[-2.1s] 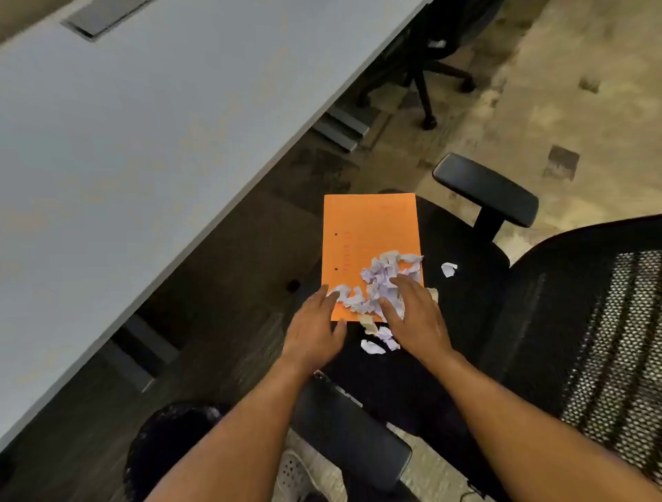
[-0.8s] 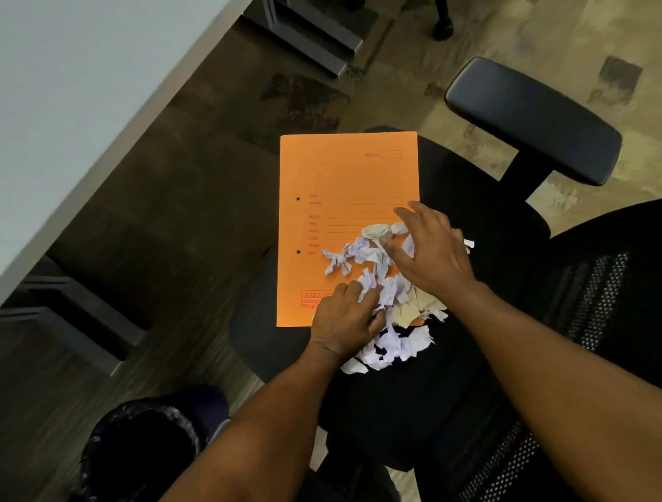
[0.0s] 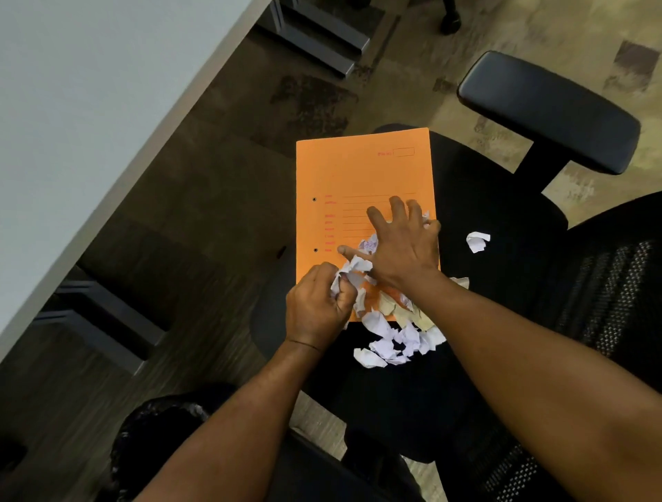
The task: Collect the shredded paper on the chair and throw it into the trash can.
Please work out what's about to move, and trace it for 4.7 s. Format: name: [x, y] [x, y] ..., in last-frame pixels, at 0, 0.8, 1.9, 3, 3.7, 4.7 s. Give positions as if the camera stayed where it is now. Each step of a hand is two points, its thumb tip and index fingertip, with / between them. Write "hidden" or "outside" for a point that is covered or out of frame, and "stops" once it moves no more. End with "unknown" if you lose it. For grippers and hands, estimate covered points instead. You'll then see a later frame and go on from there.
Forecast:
handful of shredded paper: [349, 277] [333, 275] [188, 283] [105, 496] [135, 482] hidden
handful of shredded paper: [381, 246] [391, 238] [241, 227] [119, 458] [139, 480] hidden
left hand: [339, 274]/[332, 288] [328, 268]/[326, 277] [172, 279]/[185, 284] outside/[105, 501] [129, 494]/[120, 483] [109, 405]/[127, 374]
right hand: [345, 244]/[374, 209] [385, 257]/[378, 240] [234, 225]/[241, 217] [115, 463]/[123, 451] [127, 477]/[138, 454] [91, 403]/[115, 363]

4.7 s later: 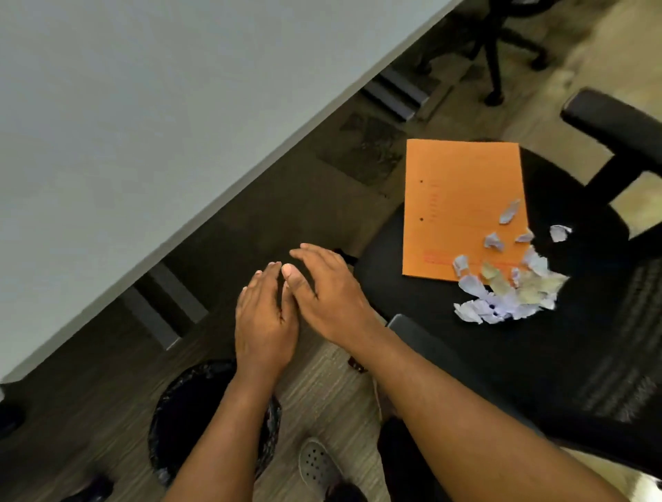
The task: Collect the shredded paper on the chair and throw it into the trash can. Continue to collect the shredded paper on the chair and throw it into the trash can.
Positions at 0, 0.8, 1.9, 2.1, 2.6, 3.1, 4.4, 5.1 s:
handful of white and beige shredded paper: [480, 295] [480, 295] [502, 288] [508, 291] [512, 286] [527, 261] [199, 326] [173, 450]
handful of shredded paper: [538, 279] [538, 279] [543, 269] [543, 269] [553, 269] [587, 252] [304, 222] [184, 409]
left hand: [288, 281]/[286, 271] [502, 285]/[477, 229] [519, 329]/[506, 281] [515, 319]/[508, 289] [513, 298]/[500, 287] [531, 260]/[509, 267] [187, 325]/[192, 322] [166, 456]/[175, 460]
right hand: [290, 266]/[293, 251] [545, 224]/[557, 221] [528, 269]/[544, 257] [533, 276]/[545, 266] [541, 273]/[551, 278] [579, 251]/[591, 257] [301, 204]/[312, 206] [175, 407]/[189, 401]

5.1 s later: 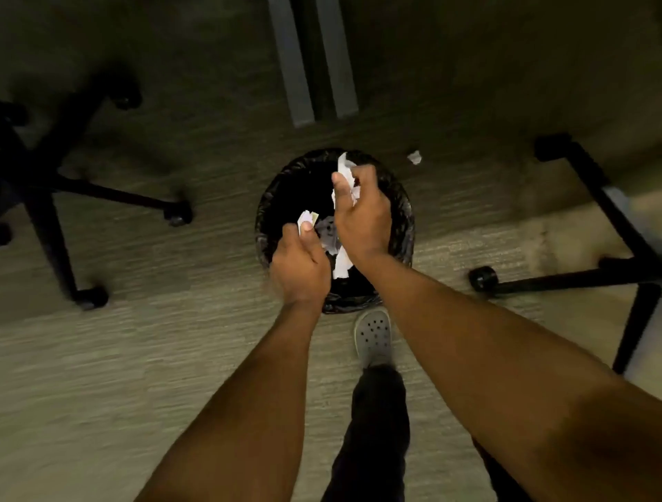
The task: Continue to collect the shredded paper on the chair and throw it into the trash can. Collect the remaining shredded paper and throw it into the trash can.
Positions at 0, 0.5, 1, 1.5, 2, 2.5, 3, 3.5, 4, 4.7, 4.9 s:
handful of white and beige shredded paper: [307, 223] [322, 230] hidden hidden hidden hidden hidden hidden hidden hidden hidden
handful of shredded paper: [346, 184] [337, 227] hidden hidden hidden hidden hidden hidden hidden hidden hidden
left hand: [300, 223]/[299, 235] [315, 252]/[299, 232] [373, 210]/[368, 225] outside outside outside outside outside outside outside outside
right hand: [340, 173]/[350, 180] [327, 233]/[335, 217] [388, 179]/[386, 181] unknown

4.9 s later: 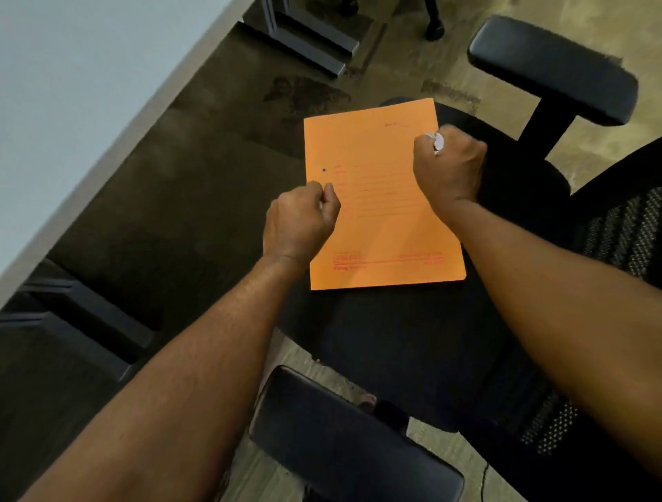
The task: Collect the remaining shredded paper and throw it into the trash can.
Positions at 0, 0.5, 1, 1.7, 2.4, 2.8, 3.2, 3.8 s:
few crumpled paper scraps: [310, 209] [76, 366] outside [128, 495] hidden hidden hidden hidden
small wad of white paper scraps: [437, 142] [79, 277] [18, 501] [122, 485] hidden hidden hidden hidden
small white paper scrap: [217, 324] [217, 324] [217, 324] [217, 324] [217, 324] [217, 324] [223, 326] [124, 429]
left hand: [329, 183]/[321, 212] [65, 340]/[90, 369] outside [148, 487]/[146, 472] [132, 395]/[129, 388] [151, 383]/[151, 409] [154, 384]/[151, 407] [123, 441]/[118, 429]
right hand: [429, 134]/[428, 158] [79, 266]/[91, 257] outside/[55, 491] [103, 501]/[132, 463] [191, 357]/[196, 348] [223, 345]/[211, 329] [221, 333]/[220, 329] [130, 432]/[125, 429]

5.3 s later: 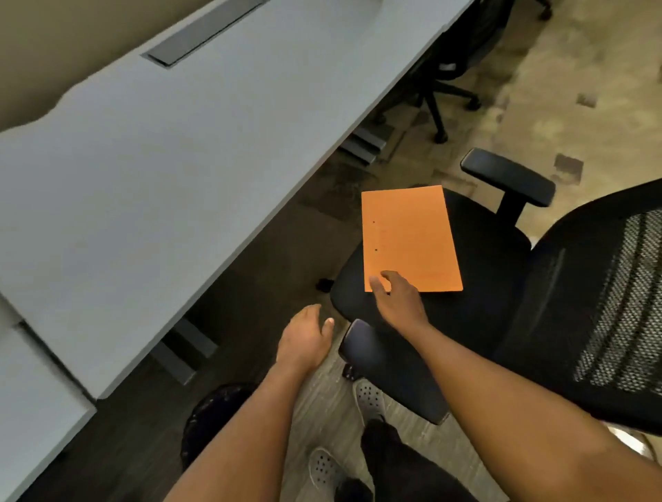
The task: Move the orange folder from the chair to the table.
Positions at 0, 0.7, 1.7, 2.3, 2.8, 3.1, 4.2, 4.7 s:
orange folder: [410, 238] [411, 229] [337, 138] [197, 94] [160, 84] [150, 97] [132, 96] [134, 96]
left hand: [329, 319]/[316, 305] [382, 270]/[372, 262] [311, 194]/[293, 184] [182, 147]/[165, 143] [149, 135]/[133, 131] [147, 142]/[132, 132] [146, 127]/[114, 128] [176, 147]/[151, 147]
right hand: [372, 276]/[381, 274] [438, 277]/[455, 265] [399, 182]/[400, 159] [267, 99]/[271, 87] [228, 82]/[230, 64] [206, 92]/[204, 80] [183, 107]/[187, 88] [205, 121]/[215, 107]

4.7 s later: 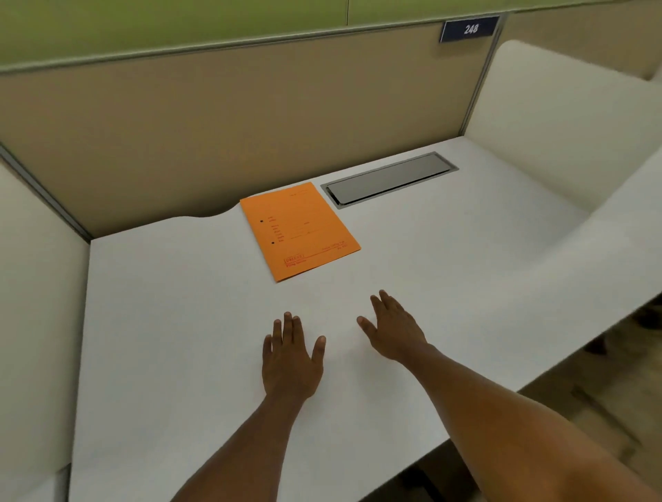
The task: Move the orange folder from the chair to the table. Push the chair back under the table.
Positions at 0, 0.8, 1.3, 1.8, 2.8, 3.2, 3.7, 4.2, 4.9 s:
left hand: [319, 337]/[292, 316] outside unknown
right hand: [362, 317]/[377, 295] outside unknown

